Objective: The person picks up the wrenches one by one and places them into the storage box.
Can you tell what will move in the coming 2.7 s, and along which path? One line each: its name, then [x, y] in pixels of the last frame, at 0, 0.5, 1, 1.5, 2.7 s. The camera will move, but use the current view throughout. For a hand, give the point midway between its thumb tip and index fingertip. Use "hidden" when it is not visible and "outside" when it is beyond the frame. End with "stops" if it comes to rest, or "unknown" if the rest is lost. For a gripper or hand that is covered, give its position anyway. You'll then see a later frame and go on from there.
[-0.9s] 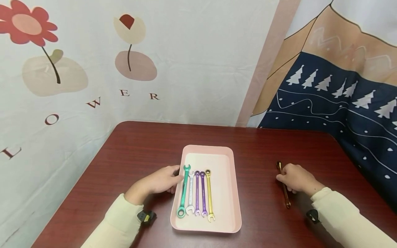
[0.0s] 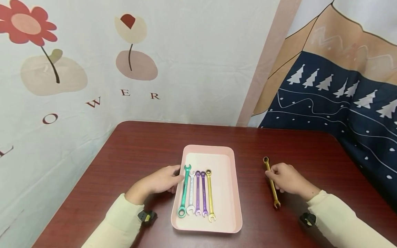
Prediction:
large gold combination wrench: [272, 183] [262, 182] [250, 185] [236, 185] [217, 188]
right hand: [265, 178] [255, 178] [243, 181] [228, 182] [212, 187]

